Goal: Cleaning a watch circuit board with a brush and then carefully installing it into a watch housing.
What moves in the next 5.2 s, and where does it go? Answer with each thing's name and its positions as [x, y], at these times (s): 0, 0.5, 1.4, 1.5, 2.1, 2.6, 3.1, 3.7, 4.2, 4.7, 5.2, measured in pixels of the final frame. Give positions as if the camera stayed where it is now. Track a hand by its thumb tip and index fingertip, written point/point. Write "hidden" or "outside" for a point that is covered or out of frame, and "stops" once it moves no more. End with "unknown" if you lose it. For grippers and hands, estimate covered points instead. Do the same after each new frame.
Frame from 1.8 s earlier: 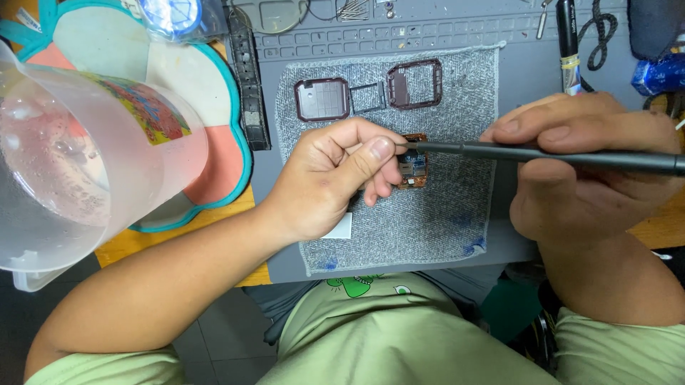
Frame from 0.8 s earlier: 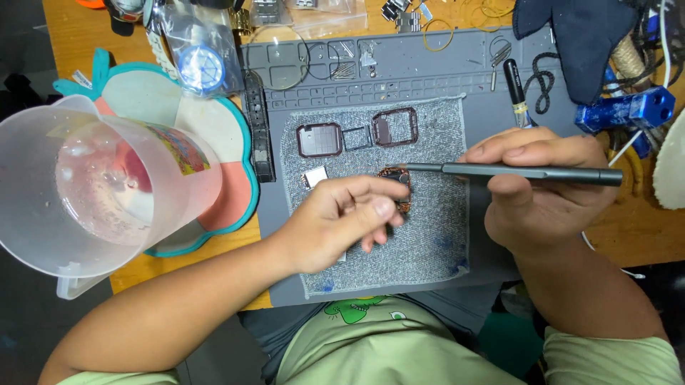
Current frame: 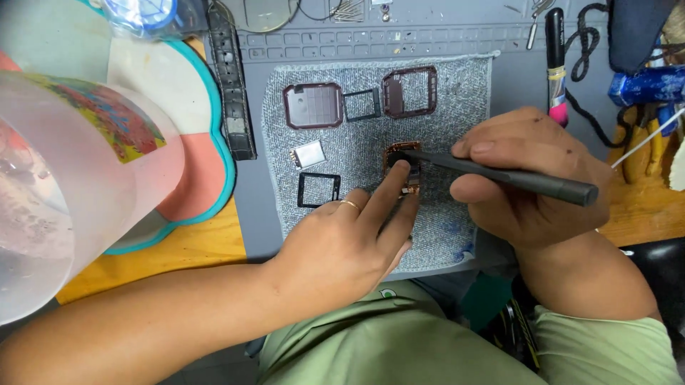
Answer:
dark gray precision screwdriver: [487, 173] [492, 173] [484, 175] [484, 175] [484, 172] [471, 167] [463, 177] [465, 176] [467, 178] [466, 183] [481, 173]
copper watch housing with blue circuit board: [404, 168] [406, 168] [407, 169] [407, 169] [408, 169] [409, 180] [413, 182] [411, 185] [413, 183] stops
left hand: [405, 236]/[411, 197] [409, 234]/[412, 196] [408, 235]/[414, 195] [408, 234]/[414, 194] [408, 236]/[415, 194] [410, 251]/[414, 208] [416, 257]/[419, 210] [416, 256]/[421, 208] [416, 252]/[417, 207] [417, 251]/[418, 204] [418, 248]/[420, 202]
right hand: [459, 185]/[485, 150] [455, 180]/[476, 148] [447, 184]/[469, 153] [445, 183]/[469, 151] [436, 181]/[465, 152] [487, 177]/[462, 131] [466, 188]/[462, 171] [461, 193]/[461, 143] [465, 189]/[450, 162] [450, 195]/[468, 171] [463, 188]/[485, 154]

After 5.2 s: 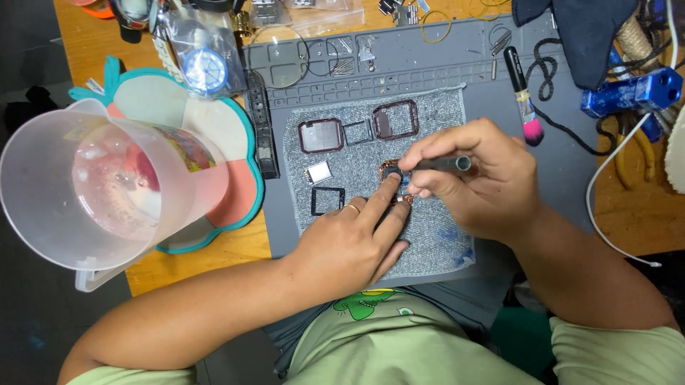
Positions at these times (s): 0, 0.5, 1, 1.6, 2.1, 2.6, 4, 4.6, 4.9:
dark gray precision screwdriver: [428, 165] [430, 164] [415, 169] [415, 161] [422, 166] [414, 163] [419, 164] stops
right hand: [417, 176]/[430, 150] [404, 175]/[437, 135] [418, 180]/[423, 155] [416, 165]/[425, 152] [410, 177]/[422, 153] [407, 171]/[422, 152] [414, 174]/[435, 155] [422, 173]/[421, 164] [419, 177]/[425, 167]

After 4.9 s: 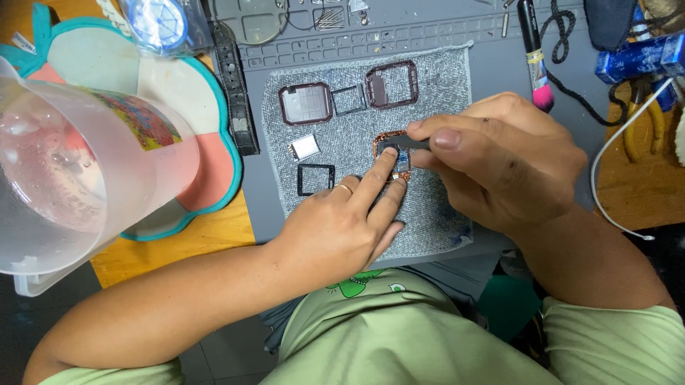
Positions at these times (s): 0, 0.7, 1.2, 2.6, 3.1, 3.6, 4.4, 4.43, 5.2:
dark gray precision screwdriver: [424, 143] [519, 106] [451, 133] [464, 164] stops
copper watch housing with blue circuit board: [392, 157] [400, 158] [404, 163] [407, 161] [402, 162] [402, 163] [407, 156] [406, 154] [395, 162]
left hand: [402, 221]/[400, 178] [413, 211]/[412, 177] [413, 194]/[394, 131] [383, 173]/[388, 154] [386, 174]/[388, 152] [385, 172]/[391, 154] [387, 174]/[399, 154] [388, 176]/[399, 156] [392, 189]/[382, 153]
right hand: [426, 153]/[437, 142] [533, 90]/[546, 31] [438, 138]/[429, 106] [423, 175]/[421, 145] [418, 170]/[423, 155] [420, 171]/[422, 158] [427, 161]/[430, 148] [428, 160]/[433, 147] [416, 188]/[433, 135]

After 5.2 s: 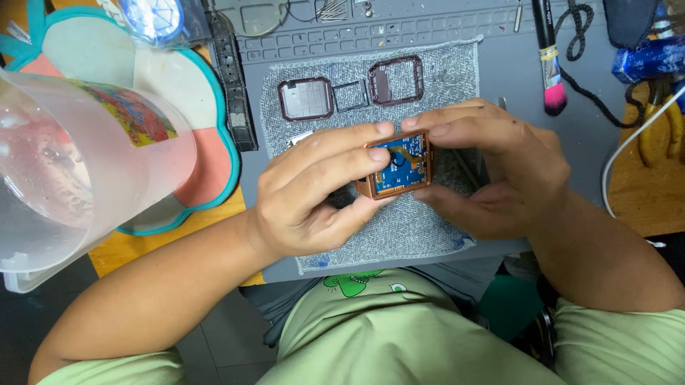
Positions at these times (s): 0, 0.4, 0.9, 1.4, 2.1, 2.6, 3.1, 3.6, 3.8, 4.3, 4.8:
copper watch housing with blue circuit board: [396, 165] [398, 157] [374, 158] [372, 156] [374, 158] [375, 154] [370, 160] [387, 186] [393, 199] [398, 180] [398, 138]
left hand: [393, 192]/[383, 156] [381, 212]/[368, 122] [375, 167]/[372, 163] [377, 162]/[376, 162] [380, 163]/[375, 160] [378, 169]/[373, 142] [382, 160]/[389, 145] [368, 200]/[390, 174] [375, 209]/[391, 193] [381, 201]/[379, 145] [367, 161]/[377, 111]
right hand: [418, 192]/[437, 137] [420, 183]/[450, 127] [397, 183]/[416, 136] [398, 173]/[410, 143] [400, 173]/[408, 127] [403, 160]/[409, 118] [413, 155]/[401, 132] [417, 180]/[416, 179] [403, 215]/[417, 183] [411, 204]/[423, 161] [427, 150]/[414, 147]

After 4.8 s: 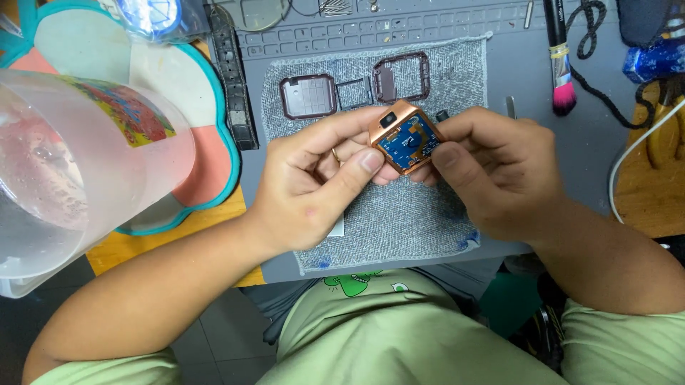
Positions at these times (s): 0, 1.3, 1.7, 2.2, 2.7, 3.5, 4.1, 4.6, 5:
copper watch housing with blue circuit board: [407, 139] [383, 142] [402, 155] [401, 141] [404, 164] [401, 161] [402, 158] [402, 166] [403, 170]
left hand: [375, 162]/[386, 111] [378, 156]/[371, 157] [378, 170]/[381, 124] [376, 172]/[379, 121] [383, 173]/[389, 158] [385, 175]/[388, 158] [395, 178]/[397, 159] [393, 179]/[388, 169] [393, 183]/[388, 174]
right hand: [438, 151]/[423, 148] [408, 168]/[401, 138] [437, 155]/[434, 143] [428, 161]/[439, 141] [420, 172]/[443, 146] [418, 178]/[438, 139] [424, 172]/[431, 126] [414, 176]/[414, 135] [417, 179]/[419, 141]

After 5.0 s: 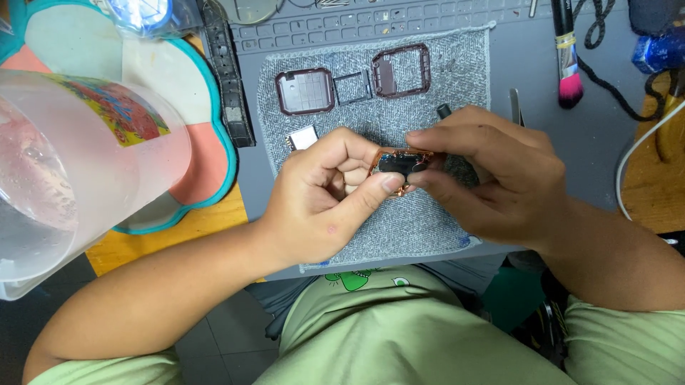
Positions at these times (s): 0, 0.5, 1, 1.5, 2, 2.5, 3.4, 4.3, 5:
dark gray precision screwdriver: [469, 166] [469, 166] [472, 150] [530, 118] [503, 129] [497, 132] [467, 166] [477, 151] [485, 139]
copper watch housing with blue circuit board: [401, 168] [404, 175] [410, 188] [403, 163] [395, 159] stops
left hand: [391, 182]/[386, 172] [395, 188]/[394, 171] [412, 204]/[426, 163] [407, 185]/[396, 127] [386, 184]/[384, 172] [387, 182]/[390, 169] [384, 179]/[378, 180] [382, 182]/[382, 174] [382, 187]/[376, 185]
right hand: [416, 177]/[417, 138] [423, 189]/[422, 144] [466, 153]/[482, 127] [516, 120]/[510, 88] [491, 137]/[516, 105] [480, 140]/[506, 110] [461, 168]/[455, 150] [459, 163]/[465, 112] [460, 152]/[474, 97]

